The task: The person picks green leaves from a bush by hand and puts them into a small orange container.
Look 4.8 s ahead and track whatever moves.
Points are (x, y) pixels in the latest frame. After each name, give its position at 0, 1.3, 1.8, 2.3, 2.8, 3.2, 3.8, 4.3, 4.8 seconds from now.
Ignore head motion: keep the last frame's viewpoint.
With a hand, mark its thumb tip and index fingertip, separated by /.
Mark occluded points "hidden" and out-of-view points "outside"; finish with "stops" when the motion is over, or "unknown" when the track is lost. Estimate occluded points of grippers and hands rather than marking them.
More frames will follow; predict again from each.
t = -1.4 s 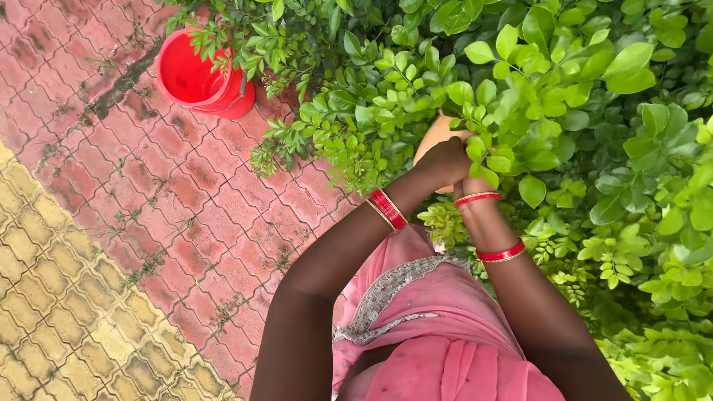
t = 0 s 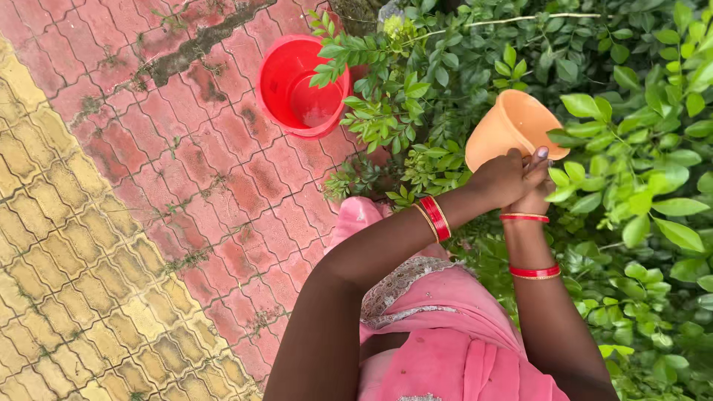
orange plastic mug: (513, 131) (318, 117) (324, 132) (334, 122) (331, 129) (349, 122) (350, 71) (341, 48) (357, 111)
left hand: (547, 164)/(524, 161) (330, 129)/(342, 140) (332, 137)/(330, 155) (341, 132)/(340, 141) (338, 145)/(341, 147) (355, 142)/(358, 143) (333, 90)/(338, 83) (317, 89)/(321, 84) (338, 150)/(338, 156)
right hand: (543, 154)/(525, 154) (325, 135)/(324, 142) (332, 148)/(328, 149) (338, 138)/(335, 140) (333, 155)/(334, 159) (348, 155)/(346, 154) (348, 131)/(347, 126) (319, 117)/(322, 104) (329, 152)/(326, 151)

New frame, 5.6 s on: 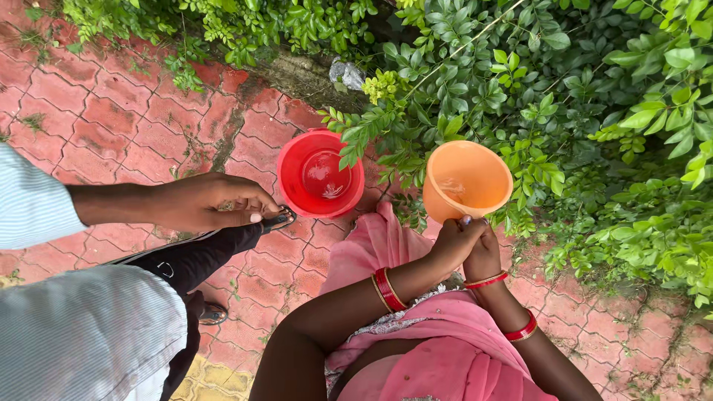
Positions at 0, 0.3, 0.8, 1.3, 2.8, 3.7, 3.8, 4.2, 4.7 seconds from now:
orange plastic mug: (467, 182) (479, 165) (495, 107) (533, 108) outside outside outside outside outside
left hand: (482, 223)/(480, 229) (492, 204)/(481, 216) (532, 130)/(507, 156) (579, 115)/(552, 142) outside outside outside outside outside
right hand: (467, 223)/(461, 226) (477, 202)/(468, 208) (517, 117)/(499, 118) (570, 100)/(549, 105) outside outside outside outside outside

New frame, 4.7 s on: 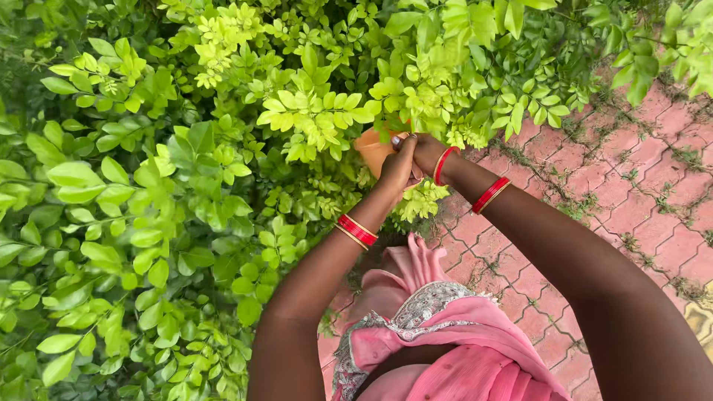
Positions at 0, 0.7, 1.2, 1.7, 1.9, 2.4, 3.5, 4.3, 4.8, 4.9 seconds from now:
orange plastic mug: (381, 147) (421, 105) (464, 55) (505, 18) outside hidden outside outside outside outside
left hand: (410, 135)/(412, 159) (450, 83)/(451, 105) (488, 41)/(489, 70) outside/(545, 28) outside outside outside outside outside outside
right hand: (394, 142)/(394, 153) (438, 91)/(438, 108) (473, 47)/(469, 64) (519, 12)/(518, 29) outside/(526, 1) outside outside outside outside outside

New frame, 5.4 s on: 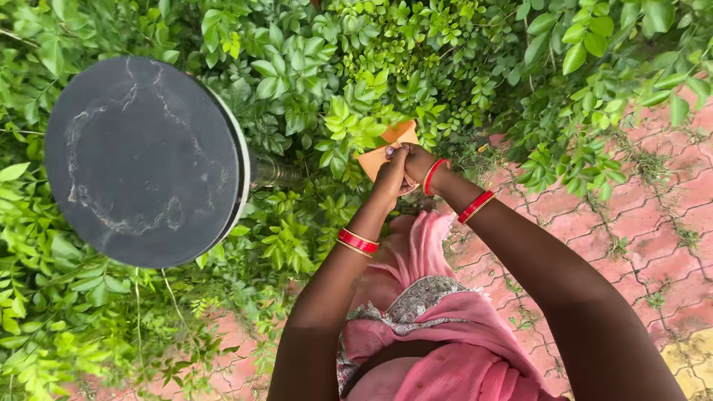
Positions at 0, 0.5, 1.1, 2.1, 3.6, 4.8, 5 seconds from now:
orange plastic mug: (388, 153) (462, 118) (549, 87) (678, 6) outside outside outside
left hand: (403, 149)/(412, 164) (487, 115)/(490, 136) (583, 78)/(578, 108) outside/(708, 25) outside outside outside
right hand: (390, 151)/(388, 160) (471, 121)/(467, 127) (562, 83)/(553, 96) outside/(704, 2) outside outside outside

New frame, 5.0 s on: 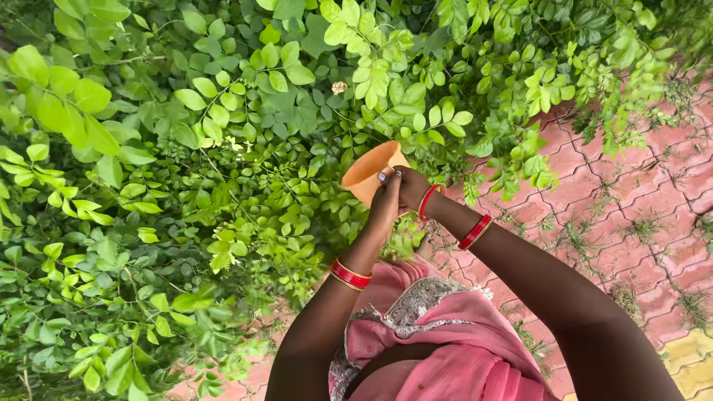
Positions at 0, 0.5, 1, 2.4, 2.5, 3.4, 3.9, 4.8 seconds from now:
orange plastic mug: (374, 174) (423, 145) (475, 95) outside outside outside outside outside
left hand: (396, 172)/(406, 178) (442, 147)/(449, 156) (495, 95)/(499, 112) outside outside outside outside outside
right hand: (380, 179)/(388, 185) (426, 151)/(427, 158) (475, 98)/(477, 110) outside outside outside outside outside

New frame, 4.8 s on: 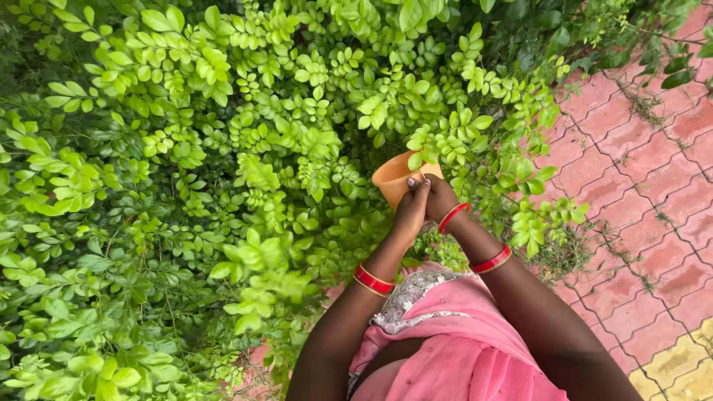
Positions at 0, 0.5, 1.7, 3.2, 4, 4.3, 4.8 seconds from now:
orange plastic mug: (404, 180) (391, 181) (384, 183) (379, 177) stops
left hand: (425, 180)/(434, 185) (409, 187)/(419, 191) (400, 189)/(411, 194) (397, 186)/(407, 189) stops
right hand: (411, 181)/(414, 190) (396, 186)/(396, 196) (387, 186)/(386, 194) stops

